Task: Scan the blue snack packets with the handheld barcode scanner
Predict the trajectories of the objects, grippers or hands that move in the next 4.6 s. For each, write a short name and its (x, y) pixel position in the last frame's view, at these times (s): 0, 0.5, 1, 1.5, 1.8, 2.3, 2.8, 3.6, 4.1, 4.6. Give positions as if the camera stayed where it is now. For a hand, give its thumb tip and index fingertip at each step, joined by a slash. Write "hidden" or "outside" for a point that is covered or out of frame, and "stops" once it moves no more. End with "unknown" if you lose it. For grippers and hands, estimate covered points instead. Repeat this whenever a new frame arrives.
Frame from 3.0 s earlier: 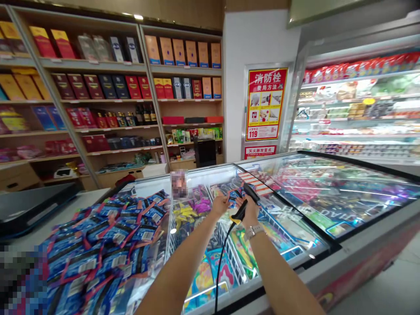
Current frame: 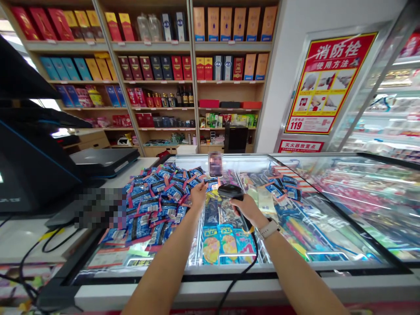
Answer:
black and yellow handheld barcode scanner: (235, 199) (251, 193) (284, 188) (286, 189) (253, 189) (212, 194) (241, 192) (239, 195) (255, 193) (288, 192)
blue snack packet: hidden hidden hidden hidden hidden hidden (225, 181) (214, 180) (242, 182) (270, 184)
right hand: (228, 202)/(234, 209) (247, 187)/(247, 188) (283, 182)/(281, 182) (288, 183)/(286, 183) (250, 182)/(251, 183) (209, 186)/(209, 189) (238, 186)/(239, 186) (235, 197)/(240, 200) (253, 186)/(249, 188) (290, 186)/(287, 187)

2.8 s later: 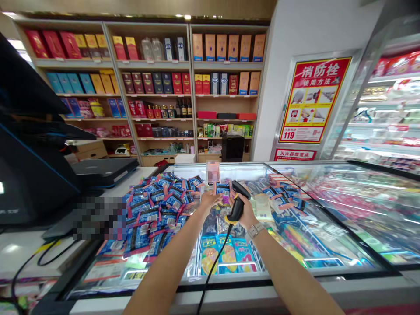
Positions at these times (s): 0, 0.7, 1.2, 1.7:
black and yellow handheld barcode scanner: (238, 200) (237, 202) (252, 200) (283, 200)
blue snack packet: (222, 190) (212, 189) (240, 190) (267, 191)
left hand: (224, 193)/(217, 195) (211, 192)/(209, 198) unknown
right hand: (236, 194)/(237, 194) (233, 205)/(237, 208) (249, 194)/(246, 196) (284, 193)/(283, 194)

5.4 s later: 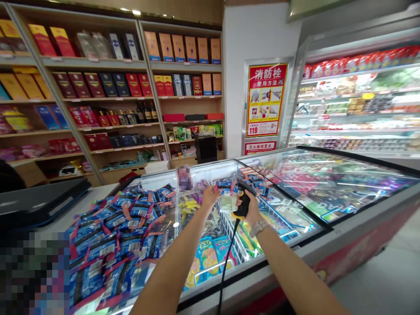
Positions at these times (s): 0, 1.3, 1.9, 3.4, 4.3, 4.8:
black and yellow handheld barcode scanner: (244, 198) hidden (131, 230) (221, 213) (242, 203) (256, 194)
blue snack packet: hidden hidden hidden (200, 199) (204, 196) (242, 181)

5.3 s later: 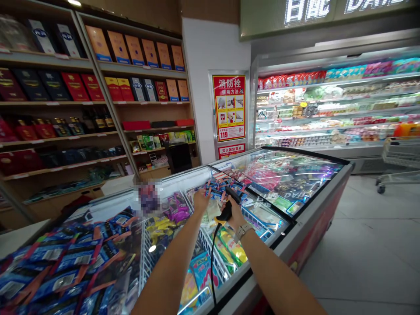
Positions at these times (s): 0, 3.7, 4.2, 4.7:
black and yellow handheld barcode scanner: (229, 203) (218, 200) (212, 202) (127, 259)
left hand: (209, 195)/(206, 192) (198, 191)/(200, 190) unknown
right hand: (227, 193)/(227, 199) (221, 192)/(216, 196) (211, 196)/(208, 198) (119, 251)/(116, 253)

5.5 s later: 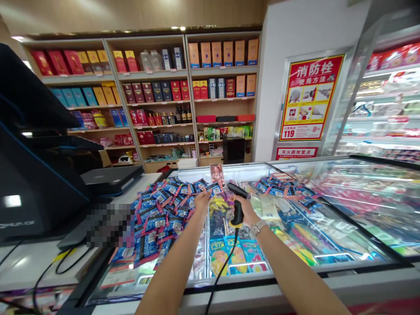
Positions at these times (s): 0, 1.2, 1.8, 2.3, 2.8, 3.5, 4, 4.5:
black and yellow handheld barcode scanner: (238, 200) (286, 201) (277, 198) (210, 206) (207, 211) (239, 204) (236, 206) (282, 191)
blue snack packet: (214, 188) (265, 187) hidden hidden hidden hidden hidden hidden
blue snack packet: hidden hidden hidden hidden (196, 196) (218, 193) hidden hidden
left hand: (213, 190)/(211, 194) (262, 189)/(260, 189) (250, 184)/(251, 181) (190, 200)/(192, 195) (196, 201)/(192, 202) (218, 194)/(212, 199) unknown
right hand: (230, 197)/(231, 198) (285, 194)/(284, 194) (276, 191)/(277, 191) (206, 200)/(207, 200) (203, 205)/(203, 207) (232, 199)/(235, 203) (232, 211)/(238, 218) (281, 182)/(280, 185)

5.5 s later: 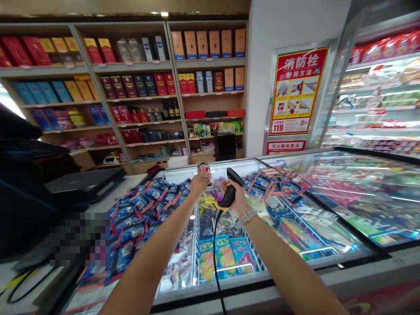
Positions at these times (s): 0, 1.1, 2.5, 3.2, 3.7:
black and yellow handheld barcode scanner: (231, 188) (222, 201) (290, 192) (277, 191) (200, 207)
left hand: (210, 179)/(212, 176) (201, 193)/(195, 202) unknown
right hand: (228, 181)/(230, 181) (216, 195)/(217, 196) (292, 186)/(292, 185) (275, 183)/(277, 183) (196, 200)/(197, 202)

